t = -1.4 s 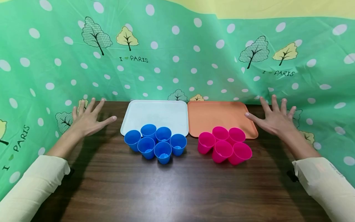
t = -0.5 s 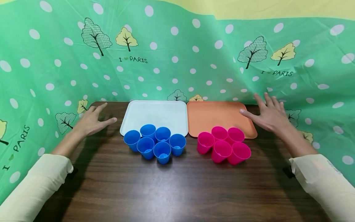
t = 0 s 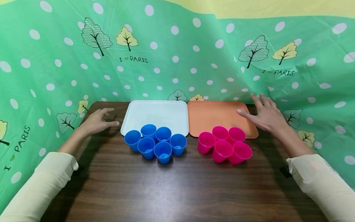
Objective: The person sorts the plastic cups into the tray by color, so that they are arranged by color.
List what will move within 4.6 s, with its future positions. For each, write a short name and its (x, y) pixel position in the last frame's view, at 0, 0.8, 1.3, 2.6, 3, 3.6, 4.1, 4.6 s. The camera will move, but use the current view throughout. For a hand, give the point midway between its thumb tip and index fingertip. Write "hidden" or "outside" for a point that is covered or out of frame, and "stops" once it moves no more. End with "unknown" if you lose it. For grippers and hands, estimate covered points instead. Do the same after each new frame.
left hand: (120, 116) (131, 118) (134, 120) stops
right hand: (253, 102) (250, 104) (246, 103) (206, 119) (196, 126) (181, 138) (179, 144) (180, 144)

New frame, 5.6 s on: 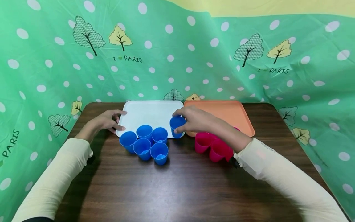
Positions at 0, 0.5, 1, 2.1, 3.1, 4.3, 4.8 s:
blue plastic cup: (177, 126) (174, 117) (172, 112) (172, 104) stops
right hand: (179, 125) (176, 115) (175, 109) (174, 99) (176, 96) (167, 110) (166, 122)

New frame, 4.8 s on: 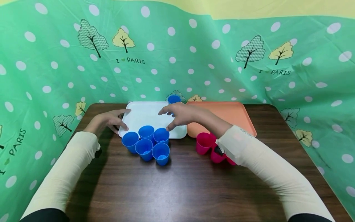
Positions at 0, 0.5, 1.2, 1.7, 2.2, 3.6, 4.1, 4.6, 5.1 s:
blue plastic cup: (161, 136) (161, 136) (162, 135) (161, 135) (163, 130) (158, 106) (158, 104) stops
right hand: (167, 123) (165, 130) (166, 137) (166, 137) (166, 129) (159, 102) (160, 102) (161, 101) (162, 99)

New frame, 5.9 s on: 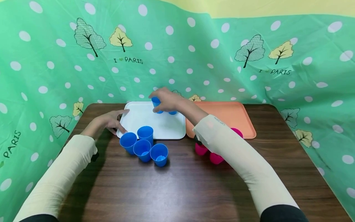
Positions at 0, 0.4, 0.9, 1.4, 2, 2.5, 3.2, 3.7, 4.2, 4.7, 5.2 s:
blue plastic cup: (145, 133) (145, 133) (145, 133) (143, 134) (144, 133) (147, 130) (153, 121) (157, 116) stops
right hand: (155, 104) (151, 117) (151, 132) (146, 137) (147, 136) (149, 130) (156, 118) (159, 113) (159, 111) (159, 111) (158, 108)

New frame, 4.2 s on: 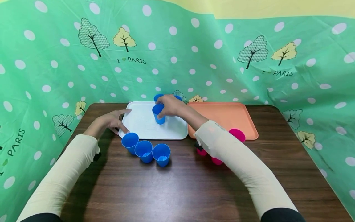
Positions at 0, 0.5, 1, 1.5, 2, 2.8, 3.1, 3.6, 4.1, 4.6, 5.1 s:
blue plastic cup: (161, 155) (161, 155) (161, 155) (161, 155) (161, 155) (161, 155) (161, 155) (161, 155) (161, 154) (162, 153) (165, 146)
right hand: (161, 111) (162, 111) (161, 108) (162, 110) (159, 117) (161, 131) (162, 137) (160, 145) (161, 155) (162, 154) (166, 146)

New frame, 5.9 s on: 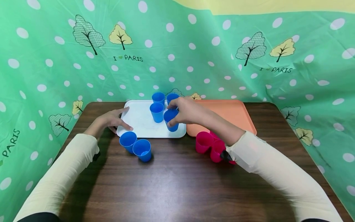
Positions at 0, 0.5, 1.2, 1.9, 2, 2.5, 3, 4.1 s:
blue plastic cup: (171, 120) (172, 116) (171, 114) stops
right hand: (172, 117) (174, 112) (174, 110) (173, 110) (173, 109) (175, 108) (173, 112) (153, 136)

